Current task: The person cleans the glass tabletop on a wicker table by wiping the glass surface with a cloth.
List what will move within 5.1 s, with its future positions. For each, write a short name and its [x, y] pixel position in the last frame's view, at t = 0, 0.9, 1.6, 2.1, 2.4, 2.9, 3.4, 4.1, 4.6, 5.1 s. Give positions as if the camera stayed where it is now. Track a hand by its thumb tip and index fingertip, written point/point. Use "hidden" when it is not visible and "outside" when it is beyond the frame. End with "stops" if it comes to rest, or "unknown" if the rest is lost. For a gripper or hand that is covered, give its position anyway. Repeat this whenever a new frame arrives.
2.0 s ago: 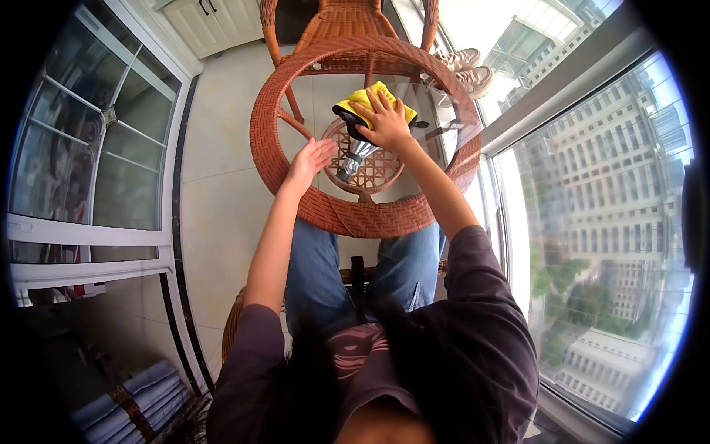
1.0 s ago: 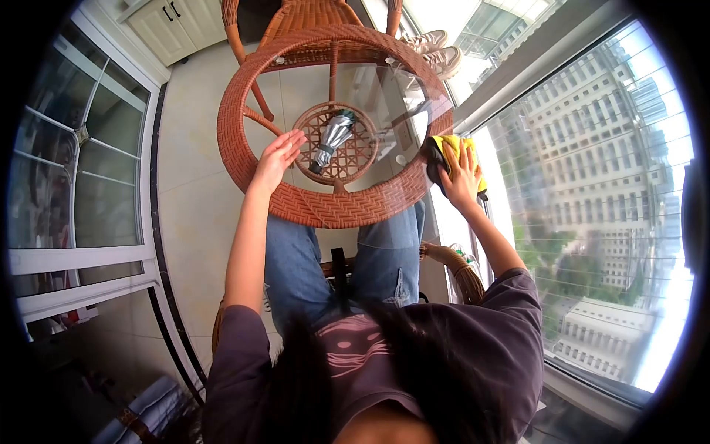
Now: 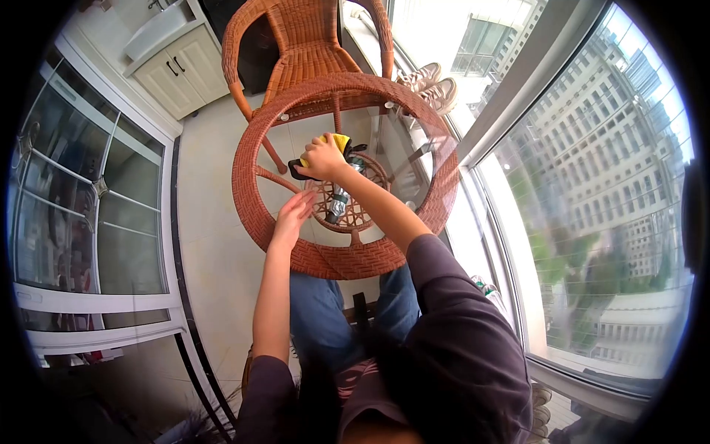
yellow and dark gray cloth: [323, 154] [410, 127] [471, 220] [424, 266] [348, 253] [461, 201] [395, 265] [353, 154] [394, 258] [500, 242]
round glass tabletop: [374, 189] [382, 193] [385, 206] [379, 204] [377, 200] [377, 203] [374, 196] [364, 194] [373, 197] [390, 209]
left hand: [304, 202]/[310, 191] [305, 203]/[309, 191] [305, 202]/[310, 190] [303, 201]/[310, 190] [304, 201]/[310, 190] [303, 201]/[310, 190] [303, 200]/[309, 190] [289, 192]/[309, 190] [302, 199]/[308, 190] [305, 200]/[308, 190]
right hand: [297, 169]/[308, 158] [391, 130]/[398, 115] [460, 233]/[469, 209] [419, 291]/[402, 271] [346, 280]/[326, 262] [448, 208]/[447, 185] [399, 289]/[377, 273] [340, 169]/[335, 146] [395, 282]/[378, 266] [504, 243]/[498, 231]

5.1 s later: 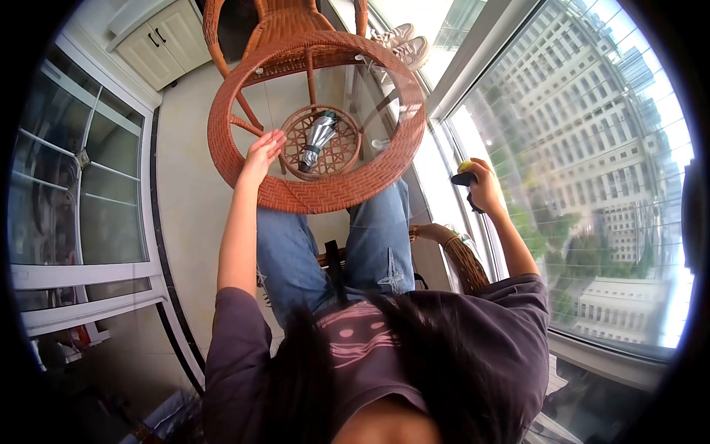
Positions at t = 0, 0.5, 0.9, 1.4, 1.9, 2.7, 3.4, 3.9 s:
yellow and dark gray cloth: [468, 181] [497, 184] [483, 195] [472, 173] [464, 172] [473, 131] [439, 78] [448, 116]
round glass tabletop: [355, 144] [355, 135] [362, 138] [361, 135] [362, 136] [353, 103] [295, 87] [319, 142]
left hand: [275, 139]/[278, 131] [271, 127]/[275, 129] [272, 123]/[274, 121] [276, 119]/[277, 119] [275, 121]/[279, 123] [247, 89]/[250, 86] [162, 108]/[165, 101] [207, 157]/[210, 156]
right hand: [472, 182]/[466, 170] [482, 164]/[472, 172] [481, 177]/[476, 179] [462, 156]/[455, 154] [456, 155]/[453, 160] [477, 99]/[471, 104] [466, 39]/[460, 46] [444, 81]/[441, 84]

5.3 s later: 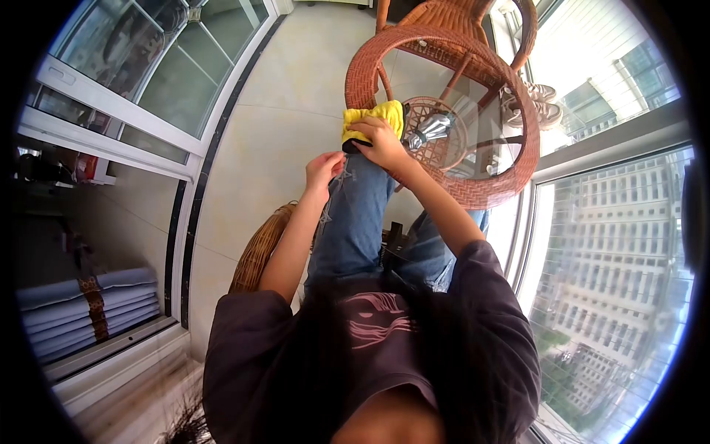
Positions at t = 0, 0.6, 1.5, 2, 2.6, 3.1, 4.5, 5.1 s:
yellow and dark gray cloth: [372, 123] [378, 129] [371, 184] [375, 182] [390, 136] [403, 129] [440, 128] [497, 212]
round glass tabletop: [427, 172] [429, 173] [432, 175] [430, 177] [431, 178] [431, 179] [428, 180] [435, 187]
left hand: [339, 152]/[340, 154] [341, 151]/[342, 153] [340, 152]/[343, 153] [340, 152]/[342, 153] [339, 153]/[339, 155] [339, 153]/[339, 154] [342, 172]/[343, 175] [343, 169]/[343, 174]
right hand: [359, 144]/[352, 129] [360, 151]/[353, 130] [379, 215]/[354, 199] [377, 215]/[356, 197] [376, 161]/[366, 135] [383, 146]/[379, 121] [416, 136]/[420, 112] [482, 222]/[481, 203]

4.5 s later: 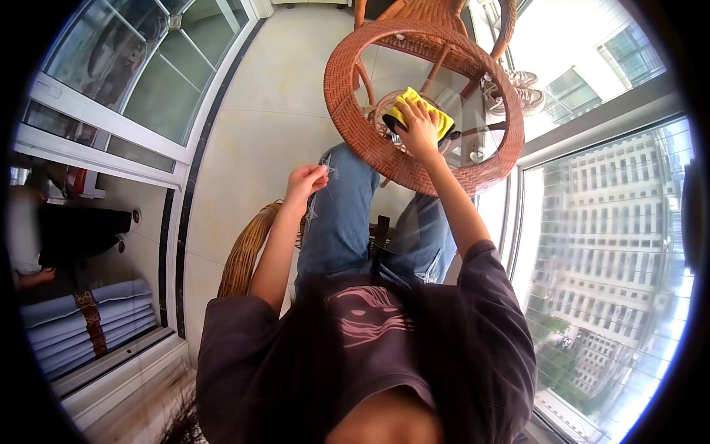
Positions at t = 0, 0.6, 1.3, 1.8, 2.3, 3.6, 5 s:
yellow and dark gray cloth: [419, 118] [482, 198] [501, 217] [504, 215] [552, 170] [565, 183] [511, 199]
round glass tabletop: [410, 170] [418, 177] [420, 171] [426, 159] [462, 100] [457, 135] [432, 165]
left hand: [324, 167]/[326, 171] [324, 165]/[325, 169] [324, 134]/[325, 134] [326, 126]/[332, 121] [321, 23]/[329, 19] [334, 95]/[342, 93] [337, 124]/[344, 134]
right hand: [397, 127]/[399, 103] [469, 209]/[466, 190] [500, 196]/[491, 194] [508, 193]/[500, 185] [573, 150]/[568, 141] [590, 162]/[592, 152] [511, 184]/[512, 175]

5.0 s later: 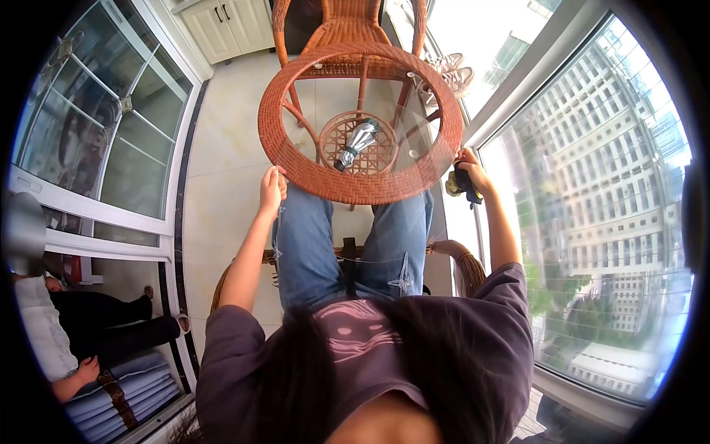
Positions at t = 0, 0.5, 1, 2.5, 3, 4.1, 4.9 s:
yellow and dark gray cloth: [463, 181] [459, 146] [366, 173] [297, 138] [292, 154] [311, 208] [435, 200]
round glass tabletop: [371, 175] [370, 173] [363, 171] [350, 172] [354, 179] [353, 189] [363, 184]
left hand: [274, 167]/[283, 173] [274, 175]/[280, 179] [275, 180]/[280, 189] [273, 181]/[276, 190] [276, 193]/[276, 199] [275, 190]/[278, 195] [277, 183]/[280, 189]
right hand: [458, 166]/[456, 157] [465, 124]/[467, 121] [354, 195]/[348, 169] [295, 157]/[282, 138] [291, 174]/[274, 157] [321, 229]/[293, 223] [431, 221]/[421, 196]

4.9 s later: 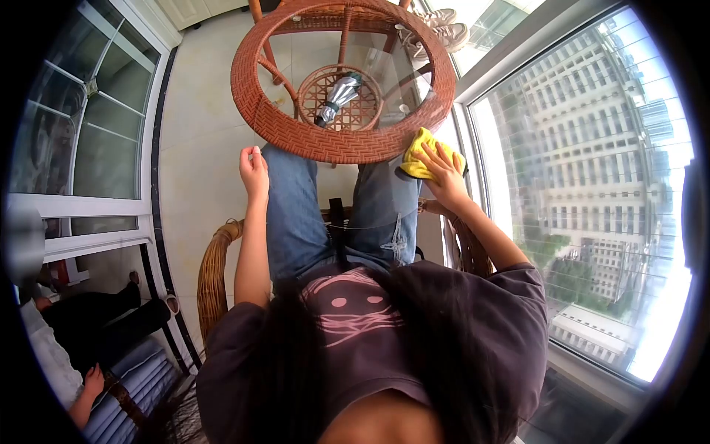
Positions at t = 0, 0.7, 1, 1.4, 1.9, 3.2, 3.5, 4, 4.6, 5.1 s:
yellow and dark gray cloth: [430, 159] [440, 137] [439, 165] [440, 145] [440, 189] [457, 188] [473, 142] [428, 88] [272, 100] [278, 94]
round glass tabletop: [351, 142] [353, 142] [351, 143] [352, 144] [351, 142] [350, 139] [349, 136] [346, 132] [343, 122] [343, 122]
left hand: [256, 147]/[260, 153] [254, 146]/[258, 152] [254, 144]/[259, 152] [255, 152]/[258, 157] [255, 153]/[258, 156] [252, 141]/[254, 147] [254, 140]/[258, 147] [253, 141]/[256, 137] stops
right hand: [425, 181]/[415, 154] [438, 161]/[433, 136] [440, 180]/[439, 151] [451, 130]/[440, 128] [442, 169]/[435, 173] [449, 184]/[446, 182] [471, 147]/[470, 134] [426, 102]/[429, 77] [278, 123]/[254, 101] [282, 119]/[261, 94]

